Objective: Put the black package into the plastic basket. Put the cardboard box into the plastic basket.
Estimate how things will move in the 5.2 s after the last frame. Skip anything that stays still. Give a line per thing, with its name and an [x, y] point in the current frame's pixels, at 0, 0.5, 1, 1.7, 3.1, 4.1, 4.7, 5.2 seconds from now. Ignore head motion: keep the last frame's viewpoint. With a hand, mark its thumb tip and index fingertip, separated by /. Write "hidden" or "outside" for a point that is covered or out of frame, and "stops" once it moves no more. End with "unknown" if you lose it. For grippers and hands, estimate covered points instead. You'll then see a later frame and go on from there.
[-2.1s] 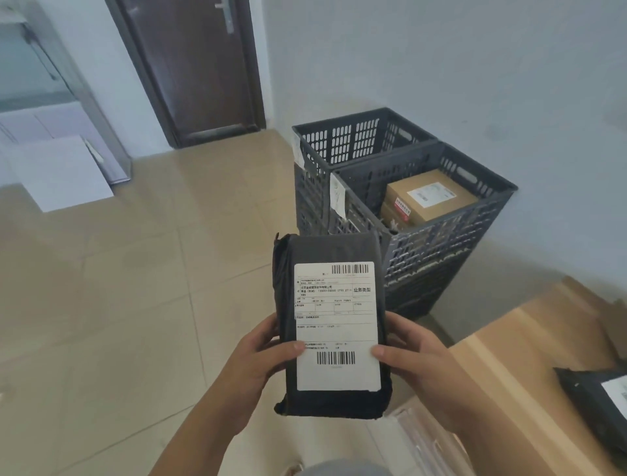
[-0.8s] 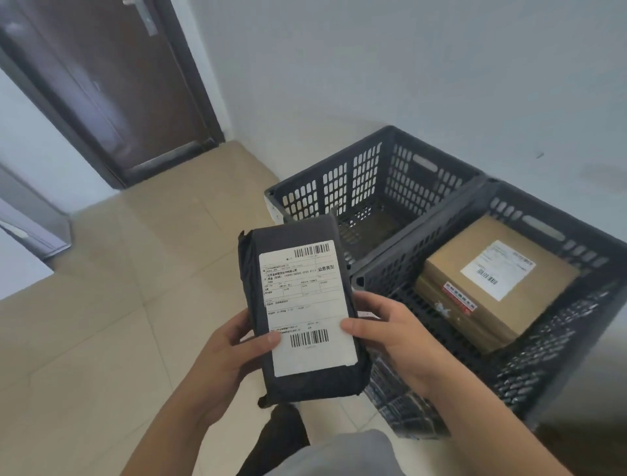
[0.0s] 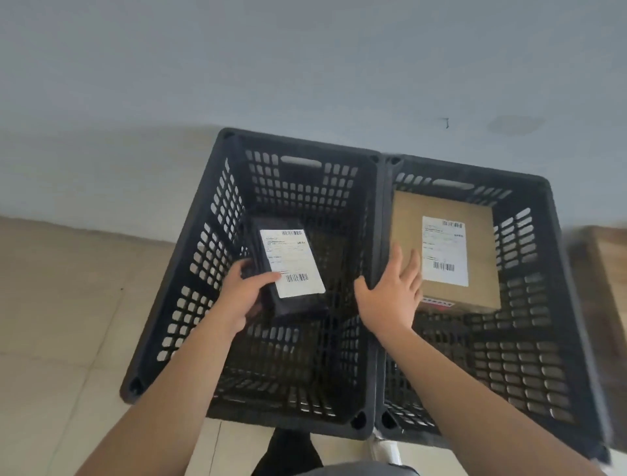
black package with white label: [287, 267] [327, 256] [326, 256] [325, 254] hidden hidden hidden hidden
left hand: [280, 273]/[256, 258] [314, 261]/[304, 246] [328, 267]/[315, 250] [328, 266]/[296, 243] outside outside outside outside
right hand: [361, 275]/[398, 244] [362, 274]/[390, 251] [363, 273]/[391, 250] [363, 272]/[390, 249] outside outside outside outside

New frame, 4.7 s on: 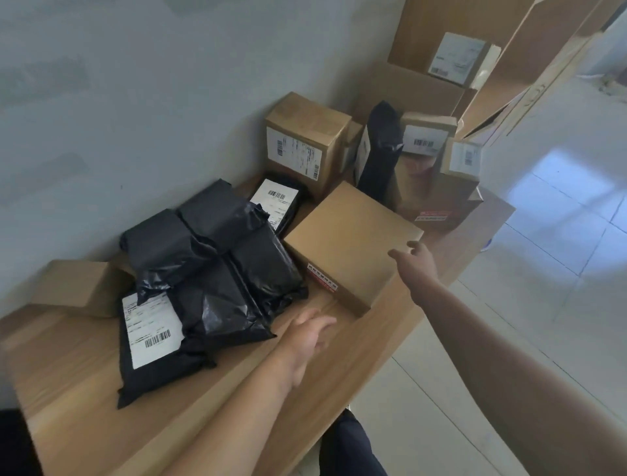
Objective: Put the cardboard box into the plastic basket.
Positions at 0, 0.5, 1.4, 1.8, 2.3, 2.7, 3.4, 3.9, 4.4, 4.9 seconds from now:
flat square cardboard box: [352, 243] [351, 242] [357, 391] [273, 447] [282, 449] [276, 442] [319, 392] [402, 327] [417, 321] [431, 366]
left hand: [334, 320]/[321, 307] [365, 291]/[334, 286] [280, 441]/[258, 422] outside outside/[191, 445] outside/[245, 392] outside outside/[314, 460] outside/[344, 475] outside
right hand: [390, 249]/[406, 242] [400, 228]/[408, 222] [413, 326]/[403, 323] [320, 371]/[315, 368] [319, 390]/[318, 370] [362, 358]/[351, 346] [432, 310]/[389, 275] [528, 261]/[483, 223] [518, 254]/[484, 225] [535, 281]/[508, 247]

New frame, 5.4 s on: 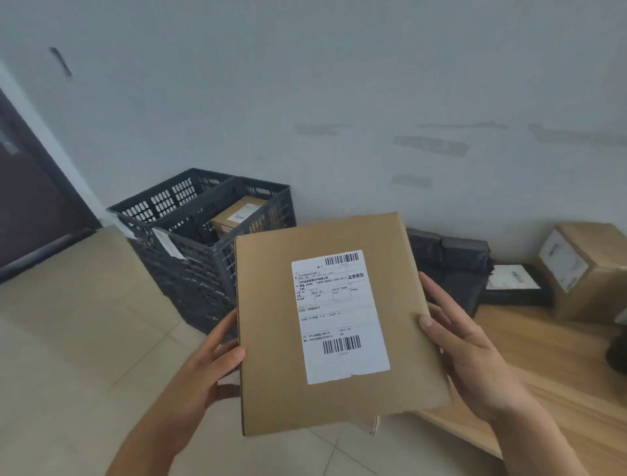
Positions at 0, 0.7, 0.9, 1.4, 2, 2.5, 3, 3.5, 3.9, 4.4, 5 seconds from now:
flat square cardboard box: [338, 322] [172, 437] [149, 451] [122, 418] [93, 341] [130, 289] [141, 213] [203, 194] [246, 208] [261, 218] [263, 213]
left hand: [250, 339]/[245, 306] outside outside outside outside [35, 284]/[43, 272] [76, 207]/[77, 201] [145, 175]/[147, 169] [181, 185]/[187, 180] [184, 216]/[192, 205] [184, 214]/[189, 209]
right hand: [422, 316]/[417, 275] [189, 429]/[181, 380] [155, 457]/[152, 401] [121, 401]/[130, 361] [116, 298]/[126, 282] [133, 252]/[141, 244] [140, 207]/[164, 219] [171, 192]/[177, 199] [203, 200]/[206, 210] [222, 208]/[227, 215] [224, 206]/[224, 211]

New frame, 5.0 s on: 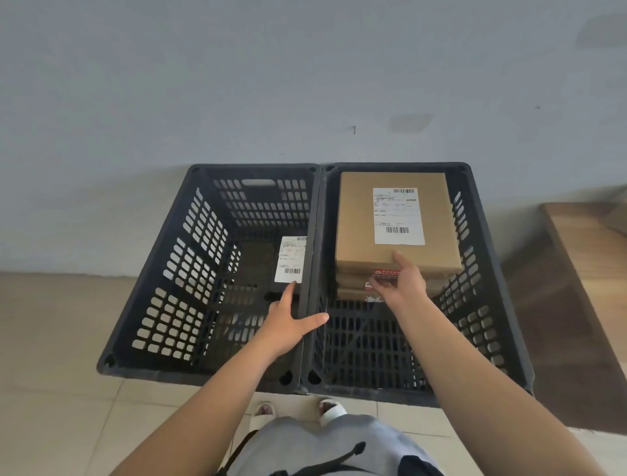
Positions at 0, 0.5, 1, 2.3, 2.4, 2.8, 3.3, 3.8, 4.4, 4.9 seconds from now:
flat square cardboard box: [398, 223] [397, 223] [411, 223] stops
left hand: [328, 312]/[291, 280] [299, 312]/[277, 289] [305, 414]/[310, 402] outside outside outside outside outside outside outside
right hand: [385, 255]/[389, 264] [391, 259]/[392, 274] [393, 384]/[385, 373] outside outside outside outside outside outside outside

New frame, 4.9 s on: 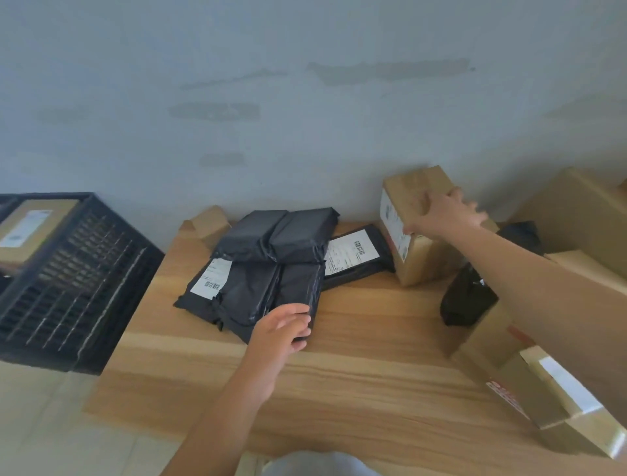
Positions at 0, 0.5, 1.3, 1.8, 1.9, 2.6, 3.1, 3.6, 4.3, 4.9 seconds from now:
taped cardboard box with red lettering: [421, 226] [352, 238] [234, 316] [149, 253] [142, 257] [197, 268] [204, 282] [119, 419] outside outside
left hand: [307, 318]/[312, 308] [255, 253]/[248, 207] [149, 368]/[165, 253] outside/[60, 247] outside/[65, 255] [57, 321]/[104, 262] [83, 357]/[104, 293] outside outside outside
right hand: [405, 232]/[424, 202] [351, 290]/[332, 212] [166, 363]/[147, 298] [65, 302]/[145, 218] [58, 316]/[135, 236] [167, 322]/[186, 254] [219, 294]/[211, 258] [141, 366]/[131, 357] outside outside

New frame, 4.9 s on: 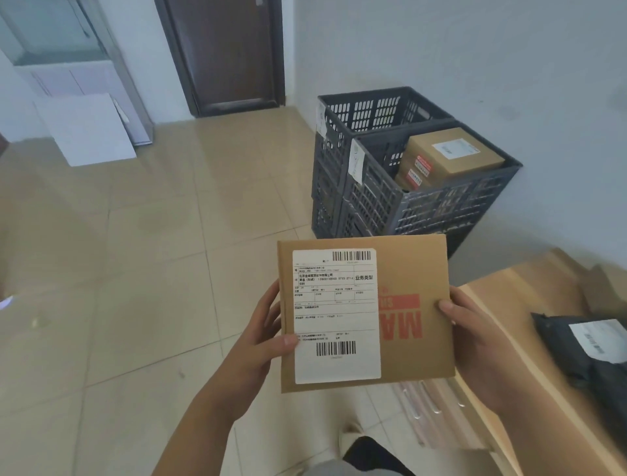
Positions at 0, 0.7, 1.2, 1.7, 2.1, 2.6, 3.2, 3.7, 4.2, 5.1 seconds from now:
taped cardboard box with red lettering: [365, 312] [313, 152] [301, 101] [308, 39] [354, 27] [378, 69] [383, 102] [383, 110] [390, 110] [390, 109]
left hand: [305, 345]/[293, 284] [279, 173]/[266, 152] [275, 122]/[272, 103] [294, 72]/[298, 46] [345, 73]/[354, 38] [371, 85]/[372, 74] [365, 118]/[366, 121] [365, 93]/[373, 85] [361, 105]/[363, 97] [359, 107]/[363, 96]
right hand: [437, 304]/[419, 285] [354, 161]/[347, 161] [338, 122]/[338, 120] [347, 83]/[352, 88] [376, 54]/[369, 74] [389, 106]/[379, 112] [381, 126]/[387, 131] [380, 131]/[387, 139] [389, 129]/[396, 137] [389, 157]/[384, 172]

